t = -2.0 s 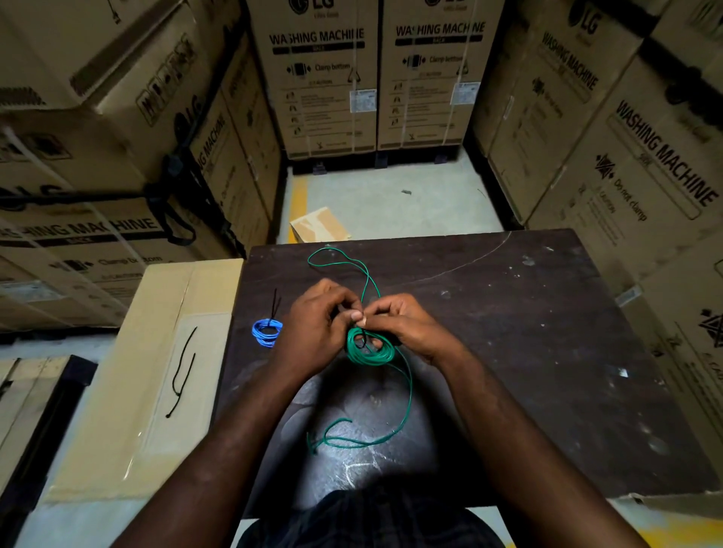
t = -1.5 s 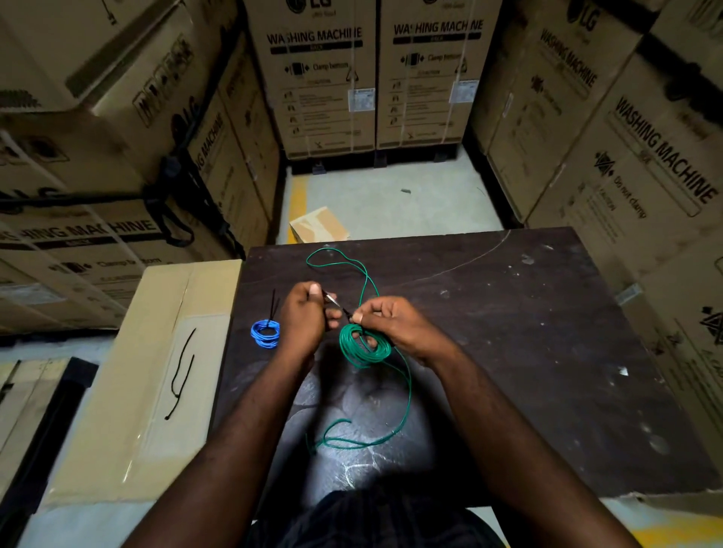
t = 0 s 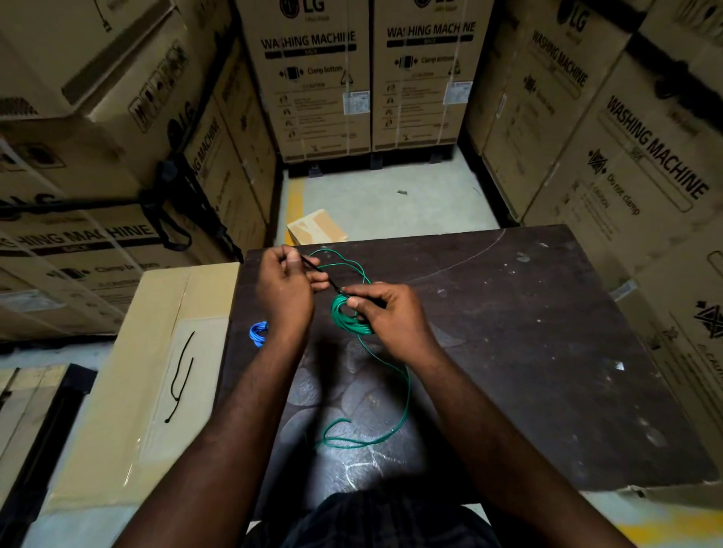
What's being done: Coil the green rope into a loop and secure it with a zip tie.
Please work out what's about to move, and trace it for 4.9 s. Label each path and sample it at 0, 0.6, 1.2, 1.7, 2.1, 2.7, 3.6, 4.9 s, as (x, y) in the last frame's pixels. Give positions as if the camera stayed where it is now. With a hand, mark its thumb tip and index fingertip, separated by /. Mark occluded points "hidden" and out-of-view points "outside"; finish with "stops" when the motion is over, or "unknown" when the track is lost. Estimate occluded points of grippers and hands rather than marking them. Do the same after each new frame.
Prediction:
coiled green rope: (350, 316) (350, 325) (347, 322) (345, 330) (356, 307) (350, 319) (349, 338) (337, 319)
black zip tie: (328, 279) (335, 286) (339, 281) (341, 285) (347, 286) (358, 293) (371, 302) (388, 295)
left hand: (288, 251)/(296, 252) (302, 243)/(310, 246) (317, 229)/(327, 236) (328, 235)/(336, 243) (333, 244)/(344, 246) (325, 271)/(334, 271) (331, 326)/(332, 317) (327, 326)/(326, 313)
right hand: (350, 300)/(343, 288) (347, 308)/(344, 297) (343, 310)/(342, 293) (341, 312)/(340, 311) (356, 297)/(352, 300) (349, 316)/(341, 310) (351, 315)/(345, 322) (349, 316)/(350, 312)

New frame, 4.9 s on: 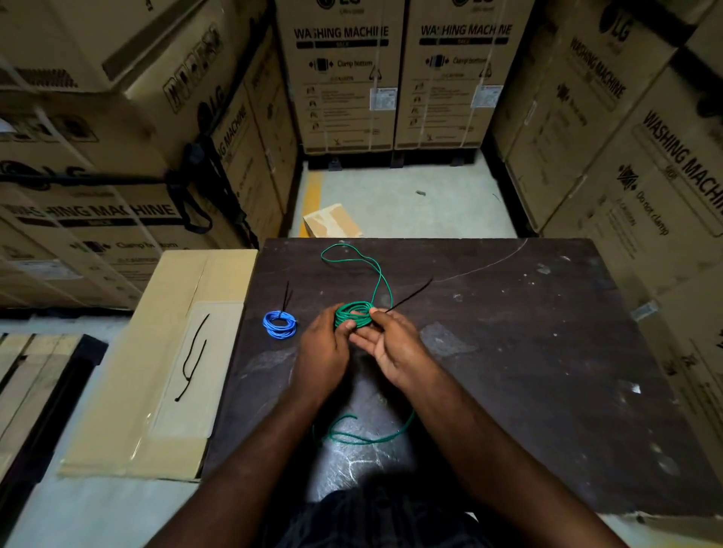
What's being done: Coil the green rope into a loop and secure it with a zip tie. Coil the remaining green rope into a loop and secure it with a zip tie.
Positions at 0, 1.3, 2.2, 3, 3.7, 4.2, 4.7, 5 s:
coiled green rope: (355, 315) (325, 312) (316, 316) (316, 327) (317, 328) (308, 325) stops
black zip tie: (409, 296) (381, 305) (357, 325) (346, 307) (318, 298) stops
left hand: (345, 321)/(345, 308) (321, 325)/(309, 300) (305, 335)/(300, 318) (310, 334)/(307, 332) (298, 328)/(307, 342) (297, 342)/(297, 339) (303, 357)/(309, 356) (343, 379)/(346, 378)
right hand: (367, 313)/(369, 309) (339, 311)/(336, 307) (327, 319)/(328, 315) (321, 316)/(326, 324) (320, 321)/(327, 324) (315, 319)/(326, 321) (358, 330)/(359, 331) (387, 351)/(384, 352)

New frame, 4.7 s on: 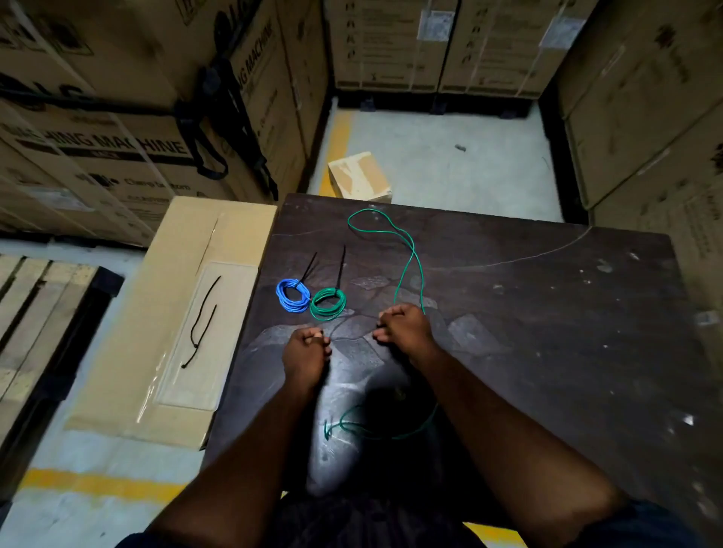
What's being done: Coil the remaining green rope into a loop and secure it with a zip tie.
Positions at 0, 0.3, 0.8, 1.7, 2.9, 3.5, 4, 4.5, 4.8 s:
long green rope: (421, 288) (421, 288) (443, 350) (412, 388) (439, 374) (454, 371) (449, 369) (458, 383) (467, 379)
left hand: (319, 336)/(326, 337) (360, 366)/(364, 365) (360, 417)/(359, 406) (334, 421)/(341, 421) (404, 371)/(405, 360) (420, 375)/(419, 371) (414, 360)/(416, 373) (419, 357)/(437, 374) (426, 375)/(442, 397)
right hand: (382, 316)/(383, 318) (412, 344)/(410, 346) (388, 418)/(385, 419) (380, 398)/(374, 398) (437, 369)/(439, 381) (449, 365)/(443, 365) (455, 378)/(453, 395) (486, 384)/(452, 348) (496, 326)/(505, 310)

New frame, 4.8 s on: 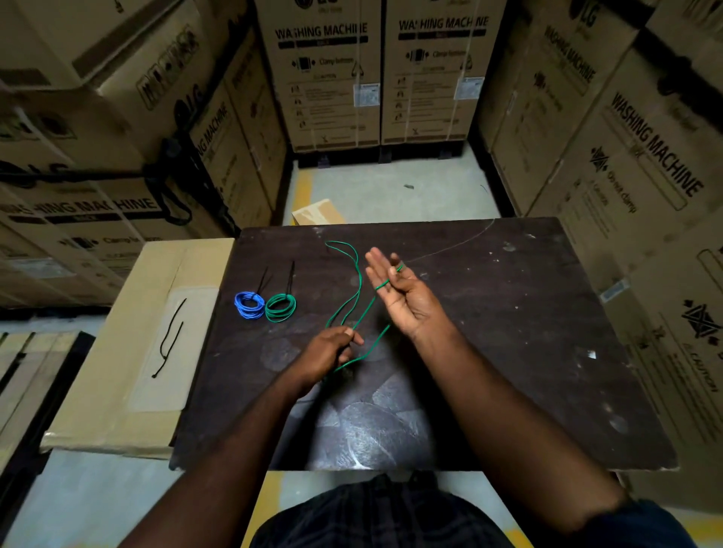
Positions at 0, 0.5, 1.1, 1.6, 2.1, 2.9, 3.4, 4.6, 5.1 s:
long green rope: (364, 313) (363, 313) (365, 324) (366, 315) (393, 302) (404, 316) (411, 323) (448, 284) (445, 306)
left hand: (348, 332)/(361, 344) (351, 322)/(358, 331) (345, 301)/(348, 308) (348, 312)/(336, 324) (385, 312)/(373, 326) (398, 314)/(393, 314) (383, 319)/(375, 332) (409, 304)/(401, 281) (422, 302)/(430, 321)
right hand: (383, 274)/(385, 259) (387, 322)/(367, 320) (364, 329)/(361, 354) (379, 316)/(379, 338) (427, 259)/(409, 256) (418, 309)/(416, 326) (434, 310)/(454, 331) (467, 277)/(492, 297) (459, 275)/(476, 295)

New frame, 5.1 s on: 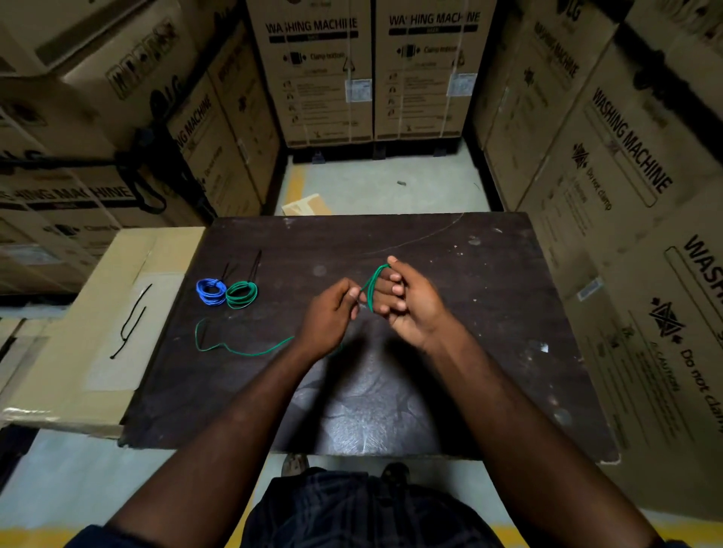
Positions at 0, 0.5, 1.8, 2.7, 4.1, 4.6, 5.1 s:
long green rope: (372, 290) (390, 296) (379, 300) (358, 310) (382, 298) (363, 290) (366, 285)
left hand: (355, 287)/(360, 305) (372, 319)/(373, 337) (351, 306)/(353, 326) (342, 297)/(333, 311) (377, 302)/(382, 321) (344, 280)/(350, 299) (297, 324)/(317, 311)
right hand: (385, 260)/(394, 278) (401, 256)/(384, 255) (396, 266)/(386, 274) (369, 310)/(371, 327) (386, 253)/(370, 255) (368, 288)/(372, 304) (429, 247)/(420, 263)

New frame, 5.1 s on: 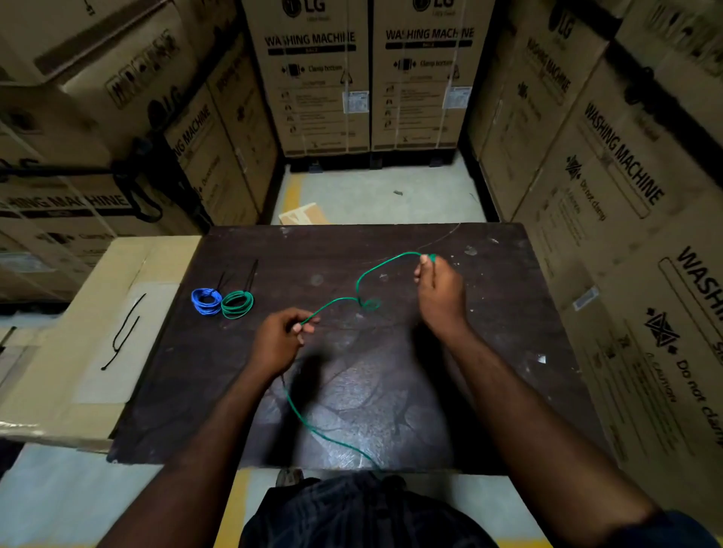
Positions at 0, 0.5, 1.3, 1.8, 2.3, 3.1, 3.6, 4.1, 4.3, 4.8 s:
long green rope: (364, 296) (347, 300) (384, 285) (365, 281) (354, 262) (275, 209) (205, 235) (216, 232) (223, 227) (225, 213)
left hand: (293, 335)/(314, 322) (251, 346)/(253, 343) (364, 288)/(372, 288) (323, 266)/(331, 267) (333, 287)/(342, 299) (257, 243)/(260, 259) (176, 202)/(171, 215) (201, 240)/(215, 256) (209, 246)/(215, 266) (189, 258)/(197, 274)
right hand: (427, 258)/(417, 274) (468, 256)/(457, 261) (413, 257)/(401, 272) (372, 275)/(366, 305) (372, 232)/(369, 246) (275, 208)/(272, 220) (206, 239)/(211, 265) (203, 201)/(184, 220) (221, 194)/(198, 204) (231, 182)/(218, 193)

